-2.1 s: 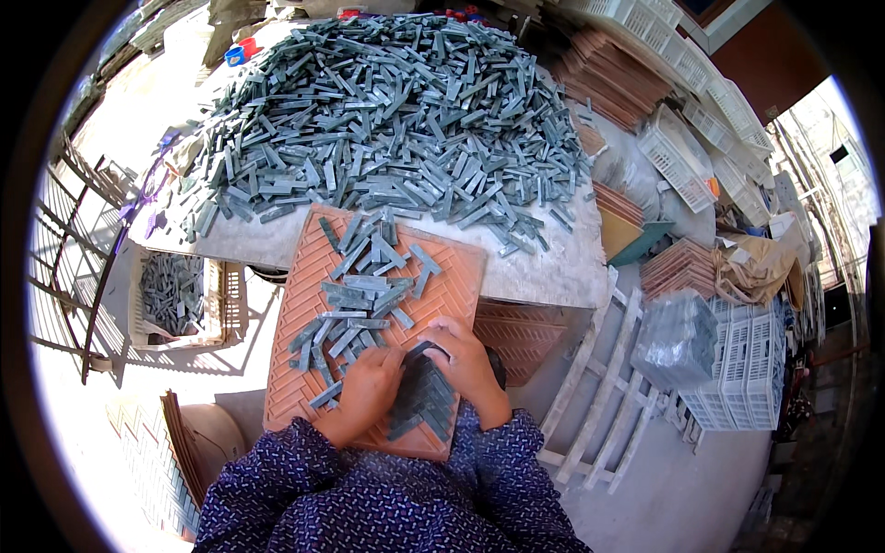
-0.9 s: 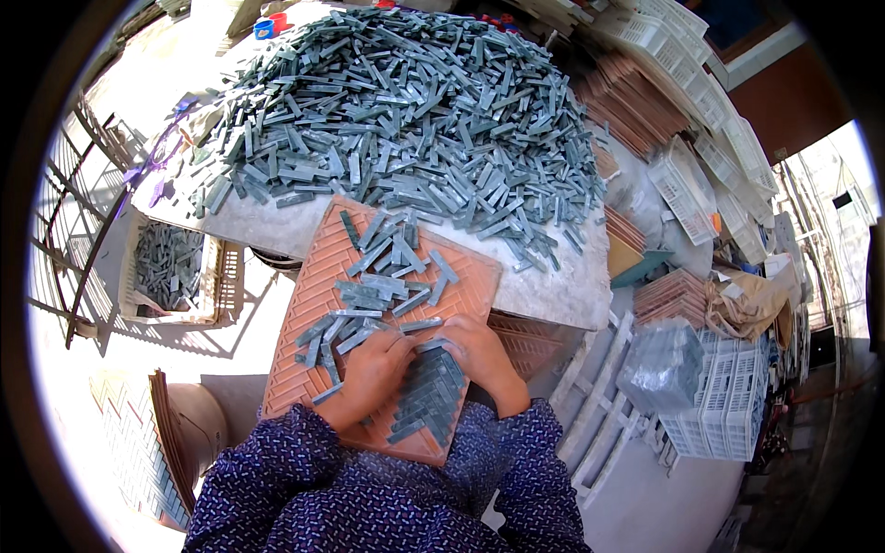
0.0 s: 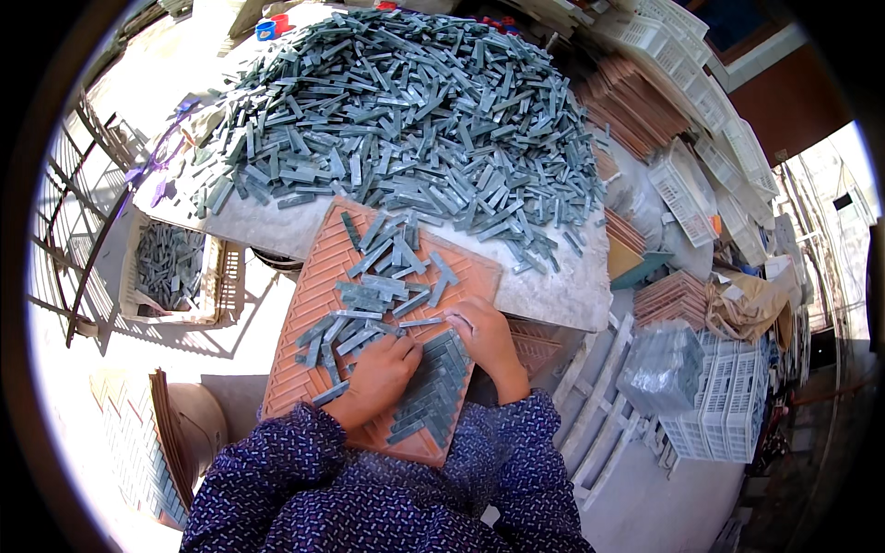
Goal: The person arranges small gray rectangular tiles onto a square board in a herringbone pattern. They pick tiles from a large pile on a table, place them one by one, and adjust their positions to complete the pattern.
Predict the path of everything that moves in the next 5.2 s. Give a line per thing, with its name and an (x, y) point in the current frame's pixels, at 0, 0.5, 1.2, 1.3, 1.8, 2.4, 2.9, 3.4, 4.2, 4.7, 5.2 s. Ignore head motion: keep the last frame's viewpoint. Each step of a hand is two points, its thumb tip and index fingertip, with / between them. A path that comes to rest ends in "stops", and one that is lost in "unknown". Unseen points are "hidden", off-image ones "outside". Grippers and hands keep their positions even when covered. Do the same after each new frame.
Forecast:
small gray rectangular tile: (422, 322) (436, 335) (436, 331) (438, 330) stops
small gray rectangular tile: (444, 267) (444, 267) (444, 267) (444, 267) (445, 266) (466, 332) (460, 332) (463, 332) (463, 332) hidden hidden
small gray rectangular tile: (438, 292) (438, 292) (438, 292) (438, 292) (438, 292) (438, 292) (438, 292) (438, 292) (468, 315) stops
left hand: (407, 364)/(419, 348) (411, 351)/(416, 343) (413, 357)/(415, 349) (415, 354)/(418, 348) stops
right hand: (447, 325)/(447, 313) (450, 334)/(448, 324) (450, 335)/(452, 330) (450, 334)/(452, 329) (451, 280)/(456, 270) (468, 343)/(474, 333) (470, 341)/(471, 333) (469, 333)/(472, 328) (479, 324)/(480, 319) (472, 326)/(476, 318) (466, 325)/(475, 320)

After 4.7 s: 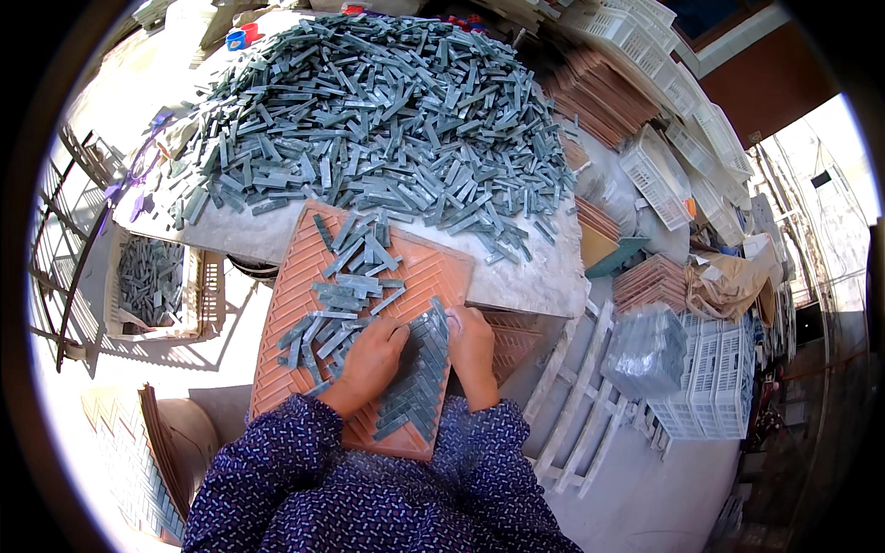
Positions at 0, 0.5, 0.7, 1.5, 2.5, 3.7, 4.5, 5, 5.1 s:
small gray rectangular tile: (387, 300) (387, 300) (387, 300) (389, 300) (422, 312) hidden hidden hidden hidden
small gray rectangular tile: (390, 283) (390, 283) (390, 283) (390, 283) (390, 283) (394, 283) (447, 305) (444, 299) (442, 298)
right hand: (449, 320)/(453, 312) (443, 320)/(452, 314) (447, 319)/(453, 313) (403, 301)/(402, 290) (435, 326)/(432, 312) (401, 294)/(401, 277) (453, 321)/(459, 315) (450, 314)/(456, 308) (448, 310)/(456, 303)

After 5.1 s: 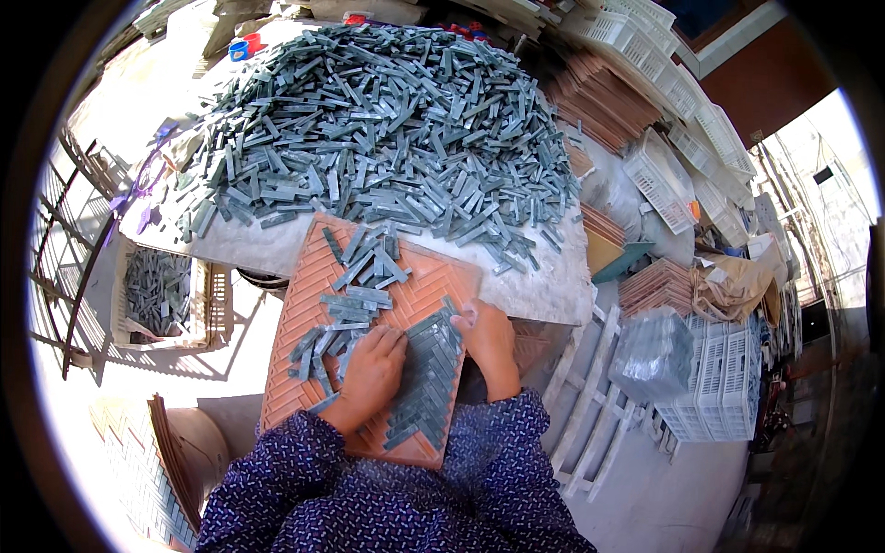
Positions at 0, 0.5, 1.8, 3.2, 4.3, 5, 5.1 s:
left hand: (401, 359)/(406, 337) (402, 359)/(406, 337) (405, 321)/(405, 312) (403, 304)/(405, 290) (345, 293)/(348, 277) (382, 359)/(389, 348) (373, 368)/(380, 357)
right hand: (458, 319)/(466, 312) (424, 290)/(430, 273) (477, 388)/(480, 380) (465, 392)/(468, 384) (475, 393)/(477, 387) (462, 320)/(469, 306) (462, 310)/(469, 299)

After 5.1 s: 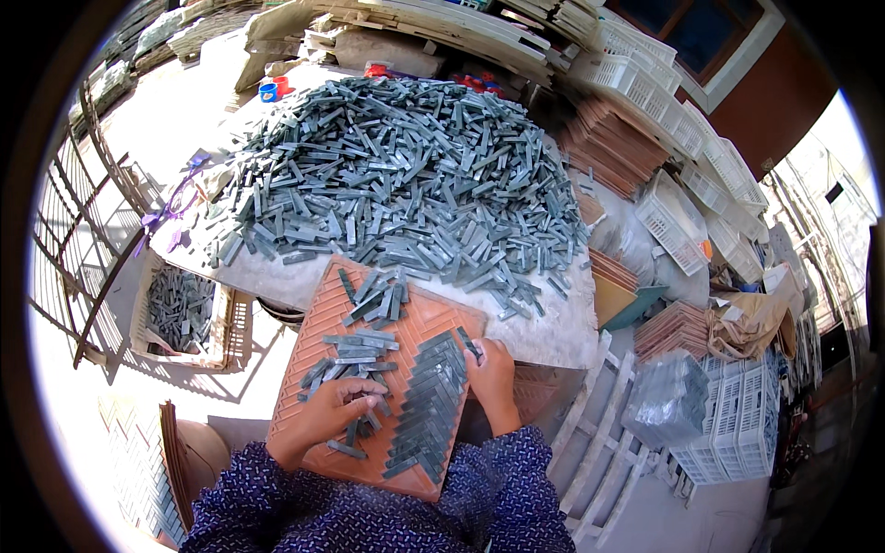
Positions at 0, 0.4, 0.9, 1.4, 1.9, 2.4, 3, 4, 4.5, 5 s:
small gray rectangular tile: hidden hidden hidden (413, 337) (451, 325) (451, 331) (442, 337) hidden hidden hidden
small gray rectangular tile: (346, 449) (346, 449) (346, 449) (346, 449) (346, 449) (346, 449) (346, 449) (346, 449) (346, 449) (342, 420)
left hand: (376, 399)/(384, 390) (354, 399)/(363, 395) (348, 403)/(356, 399) (351, 410)/(360, 404) (349, 414)/(356, 408) (352, 418)/(359, 412) (353, 419)/(361, 414) (379, 344)/(383, 300) (334, 399)/(335, 364) (329, 415)/(331, 400)
right hand: (467, 353)/(474, 343) (469, 353)/(474, 344) (466, 339)/(469, 325) (416, 342)/(415, 328) (462, 335)/(459, 326) (462, 319)/(460, 315) (445, 336)/(454, 325) (479, 434)/(481, 427) (384, 438)/(391, 430) (386, 439)/(392, 418)

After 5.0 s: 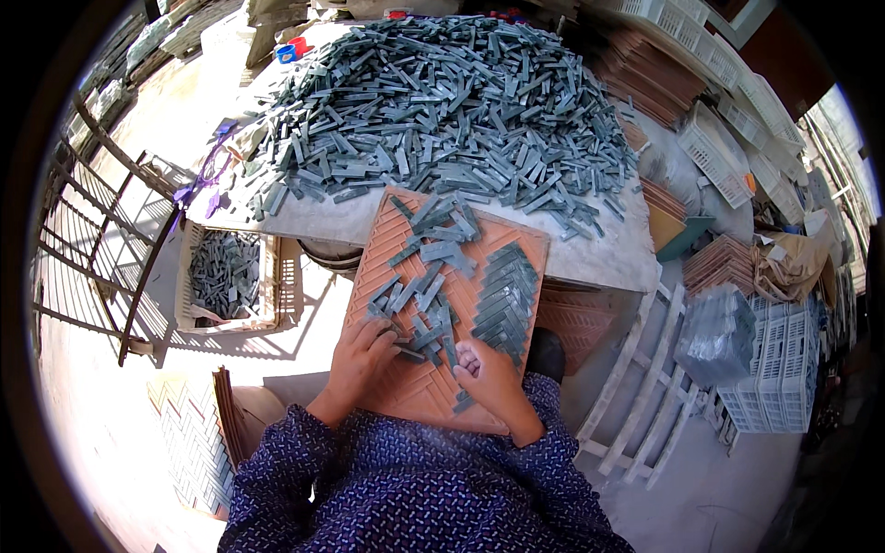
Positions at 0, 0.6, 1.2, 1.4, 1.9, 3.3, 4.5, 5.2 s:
small gray rectangular tile: (409, 354) (406, 370) (413, 376) stops
small gray rectangular tile: (451, 353) (443, 380) (442, 381) (446, 391) hidden (447, 393) stops
small gray rectangular tile: hidden (430, 338) (430, 338) (430, 338) (427, 337) (416, 365) hidden hidden
left hand: (393, 352)/(395, 336) (397, 381)/(395, 371) (402, 386)/(404, 372) (401, 386)/(404, 370) (404, 384)/(408, 369) (402, 378)/(403, 363) (412, 365)/(429, 344) (417, 335)/(413, 324)
right hand: (454, 372)/(459, 348) (449, 394)/(444, 372) (445, 386)/(440, 364) (445, 381)/(446, 365) (432, 361)/(438, 347) (454, 373)/(452, 352) (443, 326)/(448, 304) (444, 354)/(447, 333)

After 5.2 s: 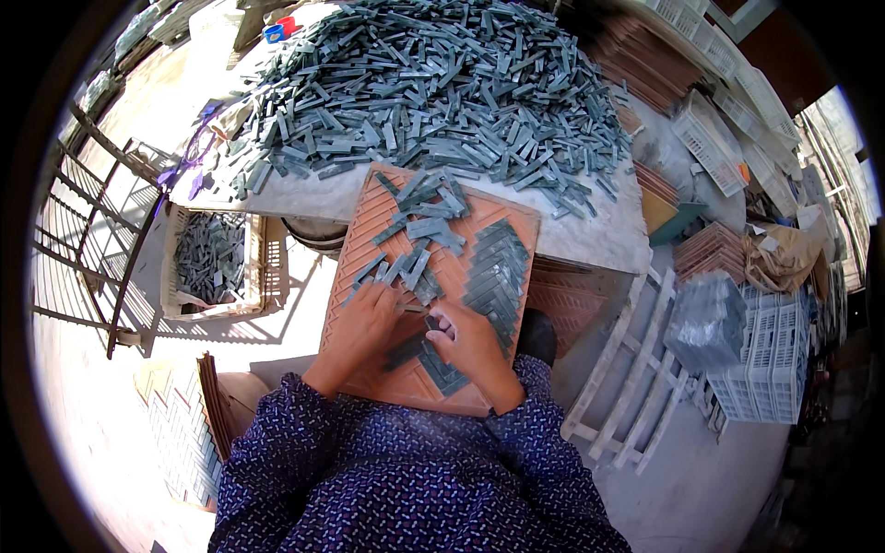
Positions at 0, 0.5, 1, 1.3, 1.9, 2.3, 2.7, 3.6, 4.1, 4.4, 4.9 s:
small gray rectangular tile: (412, 310) (399, 339) hidden hidden hidden hidden hidden hidden hidden hidden hidden
small gray rectangular tile: (430, 286) (430, 286) (430, 286) (430, 282) (444, 320) (442, 327) hidden hidden hidden hidden hidden
left hand: (403, 315)/(398, 305) (384, 354)/(387, 338) (396, 348)/(400, 329) (391, 333)/(399, 320) (422, 305)/(421, 288) (419, 312)/(417, 295) (425, 330)/(426, 323) (407, 328)/(407, 324) (399, 330)/(400, 324) (398, 330)/(399, 326) (416, 316)/(408, 308)
right hand: (431, 335)/(434, 313) (428, 338)/(426, 315) (448, 324)/(449, 308) (436, 294)/(439, 276) (450, 336)/(455, 317) (440, 335)/(445, 320) (470, 299)/(472, 286) (485, 291)/(489, 288) (448, 313)/(452, 306) (432, 320)/(435, 316) (436, 297)/(441, 285)

